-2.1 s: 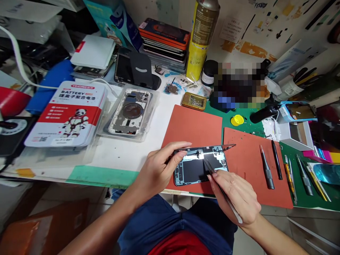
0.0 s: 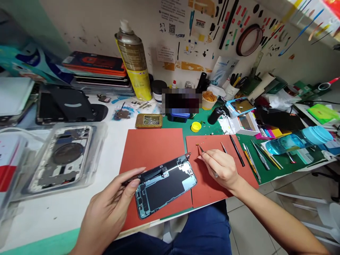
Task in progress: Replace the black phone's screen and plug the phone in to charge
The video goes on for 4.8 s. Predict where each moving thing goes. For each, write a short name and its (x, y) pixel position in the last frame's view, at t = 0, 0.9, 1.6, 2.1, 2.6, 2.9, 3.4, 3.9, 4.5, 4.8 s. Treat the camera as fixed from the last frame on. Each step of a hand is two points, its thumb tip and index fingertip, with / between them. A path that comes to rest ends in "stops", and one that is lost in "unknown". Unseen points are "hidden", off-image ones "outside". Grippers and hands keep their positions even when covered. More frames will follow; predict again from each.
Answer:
black phone: (165, 188) (166, 186) (163, 187) (167, 186) (170, 185) (170, 188) (167, 192) (166, 193) (181, 222) (167, 222)
metal tweezers: (208, 161) (247, 153) (244, 156) stops
right hand: (203, 158)/(200, 157) (255, 163)/(247, 156) (242, 163)/(240, 161) (265, 161)/(261, 161) (268, 156)/(263, 157) (211, 181)/(204, 198) (193, 189)/(188, 200) (178, 225)/(172, 214) (209, 197)/(184, 197) (206, 244)/(197, 235)

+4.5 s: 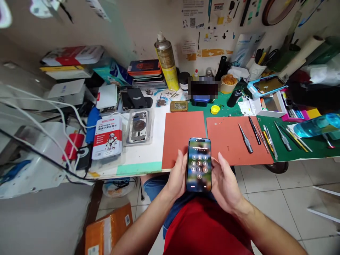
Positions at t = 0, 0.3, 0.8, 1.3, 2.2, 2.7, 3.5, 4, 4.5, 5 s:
black phone: (199, 165) (191, 164) (188, 163) (189, 163) (194, 167) (193, 168) (194, 169) (192, 168) (192, 167) (190, 166)
left hand: (181, 149)/(200, 150) (178, 146)/(202, 151) (173, 145)/(199, 149) (175, 145)/(202, 151) (181, 153)/(204, 156) (180, 153)/(203, 156) (181, 152)/(207, 158) (180, 151)/(206, 157) (179, 151)/(206, 156) (177, 149)/(202, 153)
right hand: (217, 152)/(201, 152) (215, 178)/(209, 174) (202, 213)/(196, 199) (205, 213)/(197, 210) (189, 196)/(189, 178) (195, 193)/(195, 180) (197, 197)/(194, 187) (199, 196)/(196, 184) (191, 208)/(189, 192) (206, 205)/(200, 196)

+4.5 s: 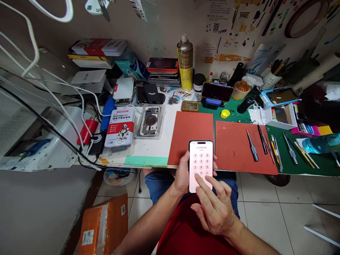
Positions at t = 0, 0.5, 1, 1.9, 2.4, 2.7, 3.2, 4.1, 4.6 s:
left hand: (190, 149)/(214, 157) (188, 147)/(211, 154) (188, 147)/(212, 154) (187, 144)/(210, 150) (187, 143)/(210, 149) (187, 142)/(209, 148) (188, 143)/(211, 152) (187, 144)/(206, 145) (189, 147)/(207, 146)
right hand: (196, 205)/(195, 190) (211, 205)/(206, 195) (206, 202)/(204, 190) (213, 211)/(207, 201) (219, 211)/(211, 205) (217, 213)/(208, 206) (211, 201)/(205, 190) (195, 188)/(214, 164) (196, 184)/(219, 166)

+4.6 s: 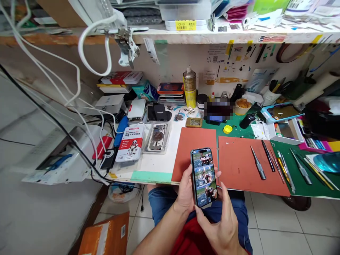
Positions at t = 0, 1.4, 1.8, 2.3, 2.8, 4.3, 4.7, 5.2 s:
black phone: (204, 177) (203, 179) (203, 179) (204, 177) (205, 182) (206, 193) (217, 168) (218, 165)
left hand: (193, 163)/(211, 163) (193, 166)/(210, 163) (192, 166)/(210, 164) (191, 163)/(214, 166) (194, 169)/(209, 172) (199, 158)/(220, 169) (190, 164)/(190, 152) (206, 174)/(210, 151)
right hand: (200, 203)/(223, 184) (198, 207)/(222, 188) (200, 206)/(223, 188) (200, 203)/(224, 186) (204, 200)/(202, 182) (224, 184)/(207, 173) (233, 173)/(219, 153) (231, 172)/(219, 152)

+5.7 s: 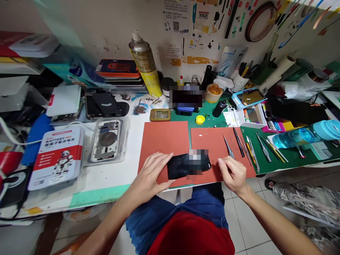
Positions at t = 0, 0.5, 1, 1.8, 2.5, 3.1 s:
right hand: (222, 161)/(216, 167) (219, 159)/(215, 159) (220, 153)/(218, 154) (210, 172)/(212, 148) (209, 169)/(201, 145) (209, 170)/(202, 143)

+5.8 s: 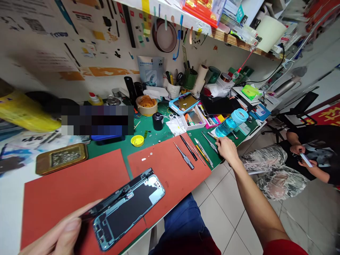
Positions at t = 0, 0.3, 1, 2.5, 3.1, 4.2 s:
black phone: hidden hidden (129, 210) (122, 213) (118, 218) (115, 220)
thin dark pry tool: (217, 142) (216, 139) (201, 166) (158, 209) (151, 192) (124, 208)
right hand: (217, 142)/(218, 143) (218, 141)/(217, 142) (194, 172)/(191, 167) (161, 206)/(147, 207) (145, 197)/(140, 199) (128, 212)/(119, 218)

